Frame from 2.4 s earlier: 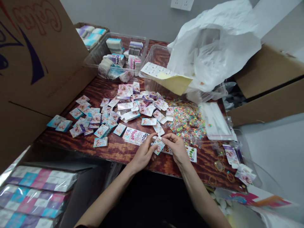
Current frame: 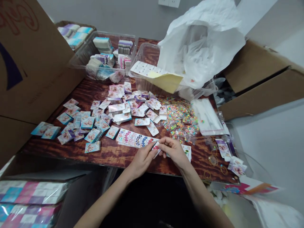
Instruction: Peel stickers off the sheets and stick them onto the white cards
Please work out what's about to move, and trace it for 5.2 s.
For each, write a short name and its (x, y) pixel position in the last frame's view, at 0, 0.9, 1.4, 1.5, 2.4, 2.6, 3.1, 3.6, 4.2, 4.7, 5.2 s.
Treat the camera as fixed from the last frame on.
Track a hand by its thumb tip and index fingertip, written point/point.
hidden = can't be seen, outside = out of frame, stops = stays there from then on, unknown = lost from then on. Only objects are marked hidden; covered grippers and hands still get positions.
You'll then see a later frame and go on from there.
small white and blue printed box: (142, 122) (142, 122) (141, 121) (149, 129) (154, 146) (154, 145) (153, 137) (154, 142) (154, 146) (150, 149) (87, 123)
colorful nail sticker sheet: (156, 149) (156, 141) (159, 135) (160, 128) hidden hidden hidden hidden hidden hidden hidden
clear packet of colorful beads: hidden (158, 142) (162, 138) (163, 131) hidden hidden hidden hidden hidden hidden hidden
left hand: (155, 147)/(159, 146) (157, 143)/(158, 145) (142, 126)/(144, 120) (149, 135)/(151, 129) (154, 145)/(157, 141) (153, 145)/(157, 142) (155, 140)/(153, 130) (155, 143)/(153, 135) (155, 146)/(151, 134) (153, 148)/(153, 137) (93, 127)/(81, 119)
right hand: (157, 146)/(157, 148) (157, 140)/(159, 139) (163, 135)/(165, 135) (166, 130)/(168, 131) (158, 140)/(160, 142) (159, 141)/(159, 143) (158, 133)/(158, 130) (157, 138)/(158, 135) (156, 137)/(159, 140) (154, 144)/(151, 144) (159, 146)/(159, 142)

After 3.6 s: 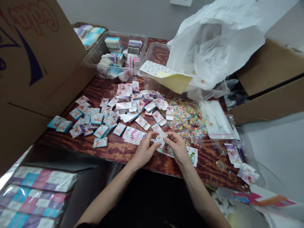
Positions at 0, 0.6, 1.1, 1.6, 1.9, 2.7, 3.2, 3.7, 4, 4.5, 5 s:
small white and blue printed box: (160, 142) (159, 145) (156, 148) (97, 119) hidden hidden hidden hidden hidden hidden hidden
colorful nail sticker sheet: hidden hidden hidden (152, 142) (153, 140) (171, 153) (162, 150) (161, 145) (162, 141) (163, 140) (167, 145)
clear packet of colorful beads: hidden hidden hidden hidden hidden hidden hidden (188, 135) (189, 134) (189, 130) (168, 148)
left hand: (160, 143)/(158, 135) (161, 146)/(157, 133) (158, 148)/(159, 136) (102, 123)/(91, 115) (117, 127)/(109, 117) (163, 157)/(170, 159) (158, 142)/(159, 147) (161, 144)/(161, 150) (163, 142)/(162, 146) (164, 141)/(162, 148) (164, 147)/(169, 147)
right hand: (163, 138)/(163, 135) (162, 137)/(165, 140) (160, 143)/(156, 143) (164, 146)/(164, 142) (163, 141)/(166, 143) (178, 148)/(170, 149) (165, 148)/(165, 150) (186, 134)/(186, 134) (191, 133)/(188, 135) (194, 130)/(192, 132) (170, 144)/(171, 145)

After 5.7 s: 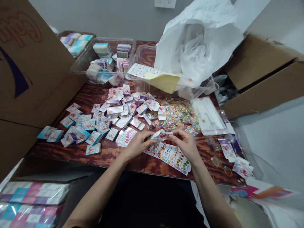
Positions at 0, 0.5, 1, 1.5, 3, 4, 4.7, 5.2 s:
small white and blue printed box: (157, 135) (157, 143) (157, 146) (157, 146) (156, 147) (87, 124) hidden hidden
colorful nail sticker sheet: hidden hidden hidden hidden hidden (147, 144) (150, 136) (163, 150)
left hand: (156, 140)/(158, 137) (155, 145)/(157, 143) (156, 146)/(157, 146) (157, 146)/(157, 139) (156, 149)/(153, 136) (91, 129)/(81, 122) (151, 147)/(150, 137) (155, 155)/(163, 155)
right hand: (170, 136)/(171, 137) (161, 142)/(161, 145) (159, 141)/(160, 146) (157, 140)/(159, 141) (158, 140)/(159, 141) (157, 147)/(159, 144) (158, 139)/(162, 145) (166, 143)/(162, 144)

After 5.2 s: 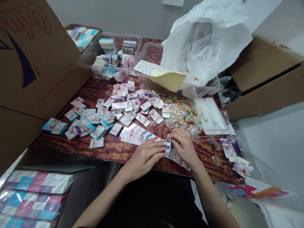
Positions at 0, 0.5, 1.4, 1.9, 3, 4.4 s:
small white and blue printed box: hidden hidden (126, 120) (126, 120) (127, 114) (156, 135)
colorful nail sticker sheet: (166, 146) (162, 153) (155, 138) (155, 137) (156, 139) hidden
clear packet of colorful beads: hidden hidden (170, 127) (175, 131) (156, 142) hidden
left hand: (160, 150)/(168, 150) (160, 144)/(161, 149) (158, 138)/(154, 146) (158, 137)/(155, 145) (133, 119)/(128, 110) (154, 141)/(154, 131)
right hand: (170, 139)/(166, 140) (160, 137)/(157, 139) (172, 125)/(171, 128) (174, 125)/(176, 126) (157, 137)/(161, 139) (161, 133)/(162, 136)

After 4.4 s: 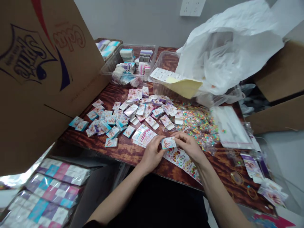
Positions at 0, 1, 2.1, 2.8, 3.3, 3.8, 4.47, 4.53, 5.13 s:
small white and blue printed box: (169, 142) (170, 142) (173, 150) (171, 148) (171, 151) (171, 152) (170, 154) (170, 154) (132, 126)
left hand: (165, 148)/(167, 137) (165, 145)/(165, 138) (171, 152)/(173, 143) (168, 151)/(170, 146) (169, 152)/(171, 141) (171, 152)/(171, 145) (168, 155)/(170, 141) (168, 155)/(170, 141) (131, 128)/(125, 120)
right hand: (173, 140)/(174, 144) (176, 140)/(177, 145) (177, 146)/(178, 147) (176, 146)/(176, 150) (172, 143)/(171, 149) (174, 148)/(173, 149) (174, 147)/(176, 148) (174, 147)/(177, 149) (172, 148)/(173, 147)

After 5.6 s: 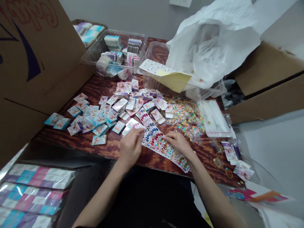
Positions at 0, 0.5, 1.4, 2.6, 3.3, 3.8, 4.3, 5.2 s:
small white and purple printed box: (143, 117) (143, 117) (143, 117) (143, 117) (143, 117) (144, 116) (144, 118) (158, 134)
colorful nail sticker sheet: (154, 136) (158, 142) (165, 131) (150, 135) (150, 134) (161, 134) (158, 135) (164, 133)
clear packet of colorful beads: hidden hidden (158, 122) (155, 123) (159, 133) (160, 136) (157, 137) hidden
left hand: (141, 134)/(144, 130) (161, 144)/(160, 128) (158, 145)/(166, 136) (151, 134)/(151, 143) (153, 134)/(150, 141) (140, 126)/(150, 119) (140, 119)/(141, 113) (152, 137)/(156, 129)
right hand: (163, 137)/(165, 143) (166, 141)/(164, 146) (168, 141)/(164, 140) (157, 125)/(155, 124) (160, 131)/(161, 132) (163, 134)/(166, 136) (158, 135)/(161, 136) (163, 132)/(166, 135)

